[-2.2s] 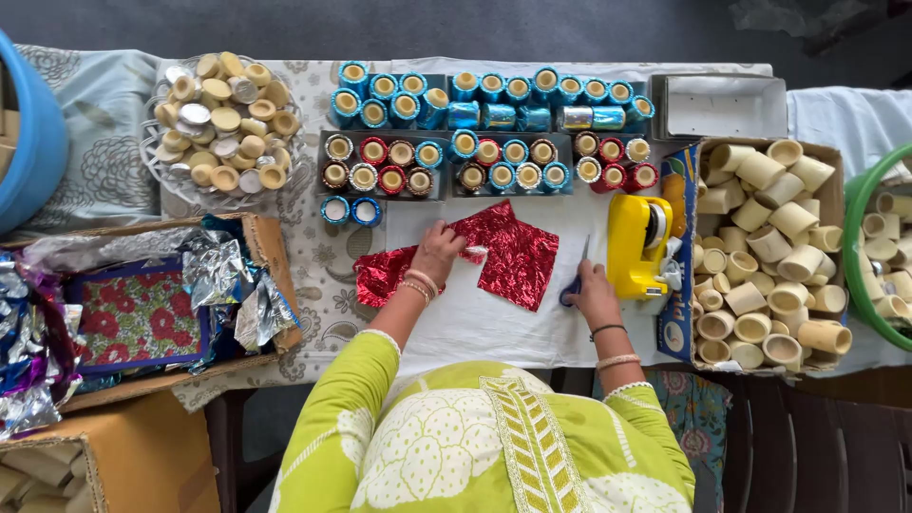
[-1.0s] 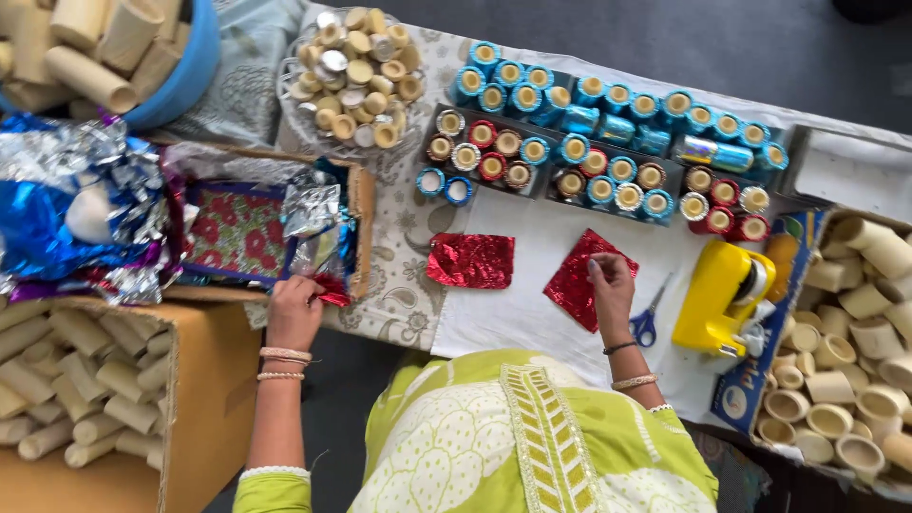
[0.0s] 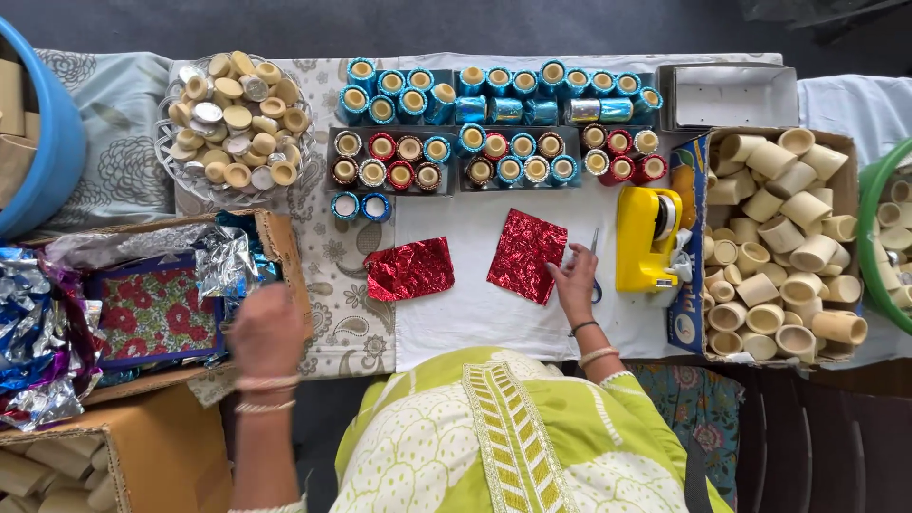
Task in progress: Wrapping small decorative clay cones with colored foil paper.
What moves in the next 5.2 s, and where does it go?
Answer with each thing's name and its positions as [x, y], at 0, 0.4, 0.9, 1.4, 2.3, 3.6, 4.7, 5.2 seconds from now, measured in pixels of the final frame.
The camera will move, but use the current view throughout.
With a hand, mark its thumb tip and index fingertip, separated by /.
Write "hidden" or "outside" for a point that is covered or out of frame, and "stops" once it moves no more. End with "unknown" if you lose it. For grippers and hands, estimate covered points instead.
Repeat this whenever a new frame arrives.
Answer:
square red foil sheet with silver back: [526, 255] [526, 256] [518, 256] [500, 256] [514, 259] [508, 261] [503, 242] [501, 244]
rectangular red foil piece: [409, 269] [420, 265] [422, 270] [247, 301] hidden [274, 311] stops
left hand: [289, 299]/[287, 296] [408, 281]/[395, 244] [426, 277]/[396, 230] [227, 327]/[230, 317] [293, 295]/[288, 293] [468, 265]/[479, 241] [478, 274]/[484, 237] [476, 276]/[483, 239]
right hand: [550, 263]/[569, 243] [547, 264]/[563, 244] [543, 260]/[534, 248] [507, 274]/[507, 260] [521, 278]/[520, 266] [506, 307]/[507, 291] [540, 272]/[545, 246] [641, 279]/[646, 268]

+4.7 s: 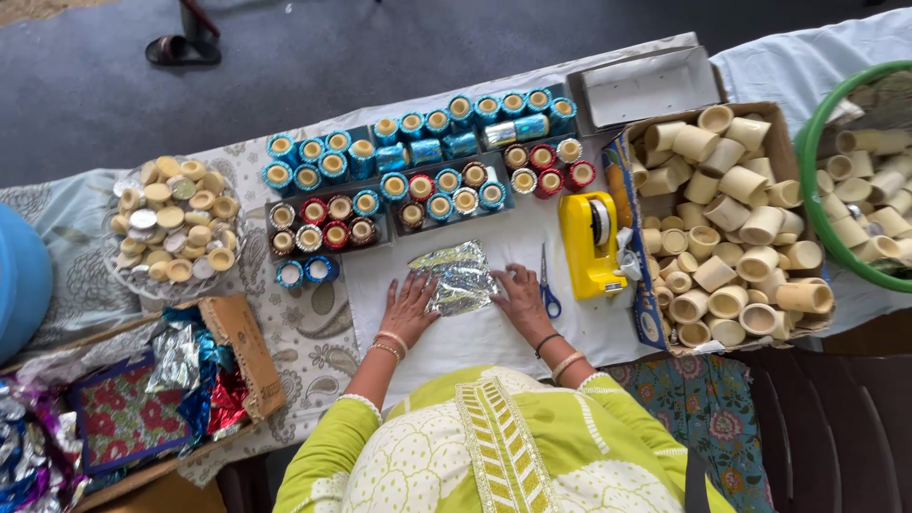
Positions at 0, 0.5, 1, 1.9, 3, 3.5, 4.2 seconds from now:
square red foil sheet with silver back: [453, 278] [455, 278] [454, 278] [513, 263] [521, 213] [526, 224] [463, 257]
short beige hollow cone: hidden hidden hidden hidden [540, 228] [526, 245] [491, 271]
left hand: [438, 313]/[435, 277] [439, 315]/[436, 277] [438, 316]/[435, 278] [449, 308]/[466, 287] [519, 251]/[517, 229] [500, 258]/[497, 234] [448, 303]/[445, 284]
right hand: [495, 299]/[492, 273] [589, 288]/[589, 276] [668, 256]/[668, 250] [648, 242]/[637, 224] [527, 241]/[548, 216] [516, 259]/[531, 229] [657, 252]/[674, 221]

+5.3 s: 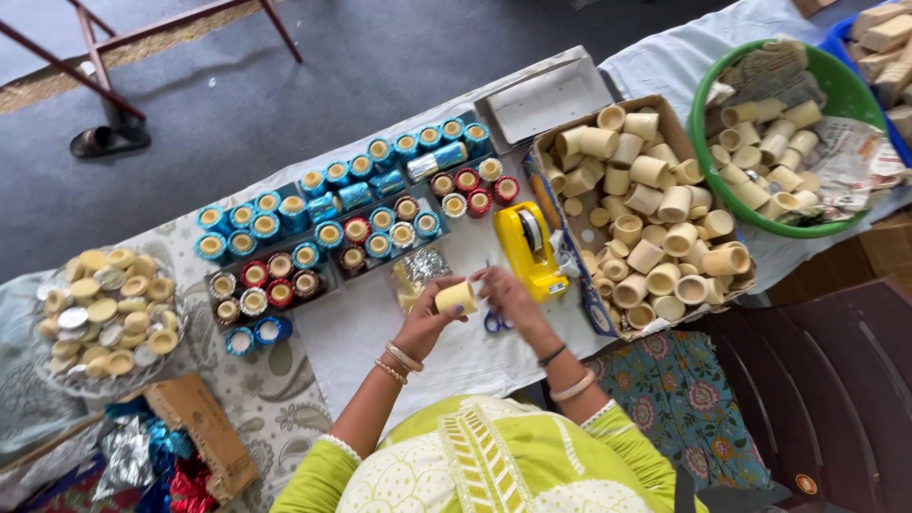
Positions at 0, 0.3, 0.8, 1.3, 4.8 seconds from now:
beige hollow cone: [456, 298] [417, 313] [385, 344] [400, 335] [384, 341]
small white wiping cloth: [566, 256] [566, 256] [567, 240] [462, 303] hidden
left hand: [462, 309]/[463, 284] [401, 305]/[414, 298] [365, 325]/[384, 329] [379, 319]/[396, 320] [364, 322]/[378, 324]
right hand: [489, 279]/[476, 278] [596, 236]/[604, 223] [571, 256]/[570, 239] [478, 303]/[482, 285] unknown

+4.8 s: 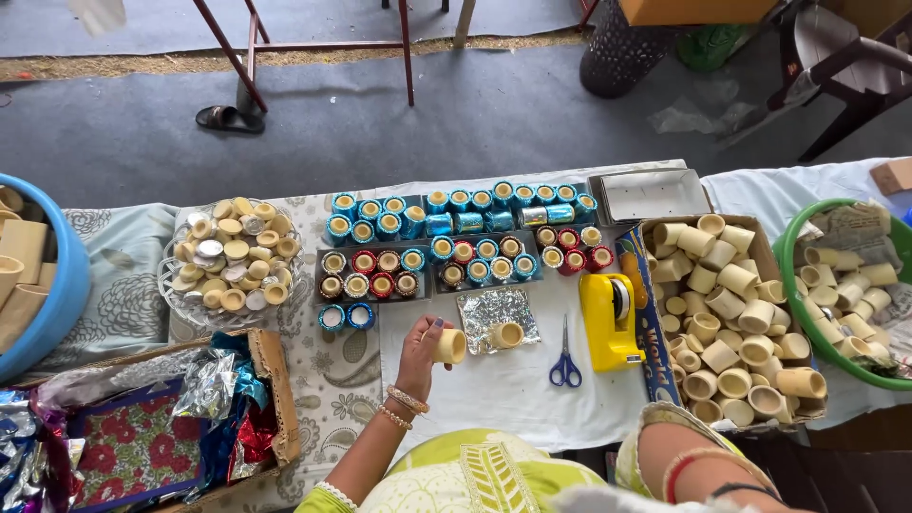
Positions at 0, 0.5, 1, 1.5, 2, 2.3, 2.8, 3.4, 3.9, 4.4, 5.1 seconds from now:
beige hollow cone: [449, 345] [452, 338] [436, 321] [434, 322] [435, 327] [441, 310] [467, 319] [429, 318] [416, 318] stops
small white wiping cloth: hidden [544, 316] [454, 333] [425, 345] [446, 370] [431, 358] [443, 279] [470, 376] [460, 383] [590, 288] [621, 327]
left hand: [436, 322]/[445, 328] [433, 313]/[449, 319] [424, 303]/[431, 310] [424, 306]/[437, 312] [411, 308]/[420, 298] [413, 303]/[434, 301] [481, 338]/[465, 301] [445, 330]/[429, 300] [425, 339]/[418, 301] [406, 356]/[402, 327] [419, 338]/[419, 309]

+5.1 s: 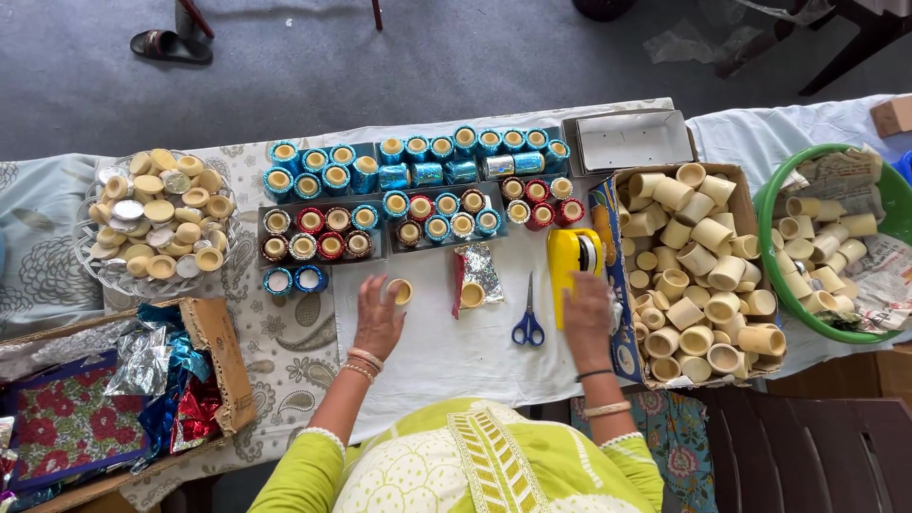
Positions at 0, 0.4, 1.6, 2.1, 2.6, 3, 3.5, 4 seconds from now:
square red foil sheet with silver back: [476, 275] [470, 266] [449, 292] [455, 285] [464, 296] [489, 249] [440, 285] [441, 295]
short beige hollow cone: [472, 294] [469, 297] [518, 266] stops
beige hollow cone: [398, 292] [398, 292] [402, 294] [442, 294] [436, 300] [415, 313] [401, 303] [437, 293]
left hand: [401, 313]/[401, 284] [453, 314]/[459, 291] [409, 309]/[398, 275] [450, 307]/[440, 281] [443, 309]/[434, 288] [418, 319]/[411, 299] [404, 309]/[398, 288] [444, 306]/[438, 278]
right hand: [566, 291]/[574, 273] [462, 313]/[464, 280] [450, 325]/[445, 293] [458, 313]/[461, 287] [485, 284]/[491, 285] [486, 271]/[485, 259] [441, 325]/[427, 307] [453, 338]/[445, 322]

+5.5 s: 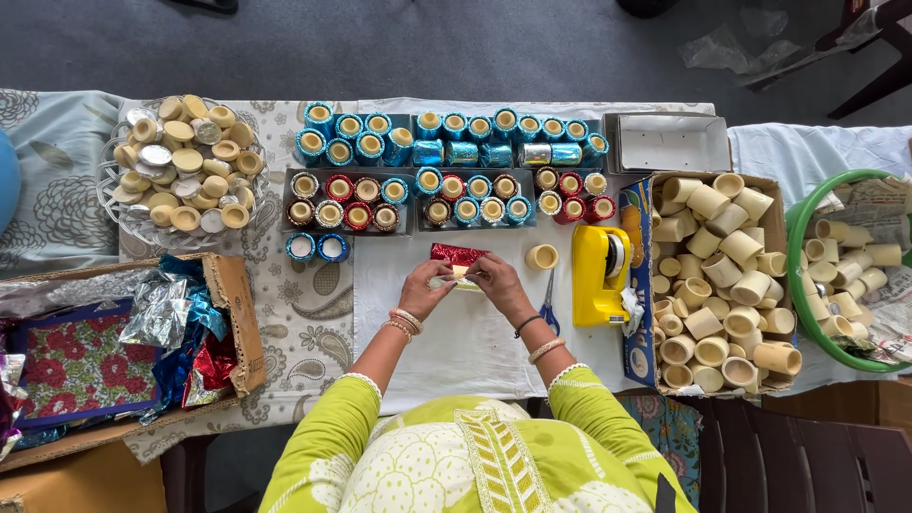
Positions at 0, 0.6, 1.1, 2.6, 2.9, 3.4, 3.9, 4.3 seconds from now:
square red foil sheet with silver back: [459, 265] [458, 270] [458, 273] [464, 283] [468, 290] [470, 290] [464, 290] [469, 303]
beige hollow cone: [459, 274] [463, 275] hidden [468, 290] stops
left hand: [455, 286]/[451, 273] [456, 278]/[452, 272] [462, 292]/[466, 284] [463, 304]/[466, 288] [463, 304]/[464, 291] [461, 303]/[459, 292] [449, 307]/[440, 301] [457, 300]/[463, 289]
right hand: [468, 277]/[471, 271] [471, 277]/[475, 270] [480, 267]/[482, 260] [470, 274]/[465, 266] [478, 292]/[471, 285] [483, 301]/[478, 295] stops

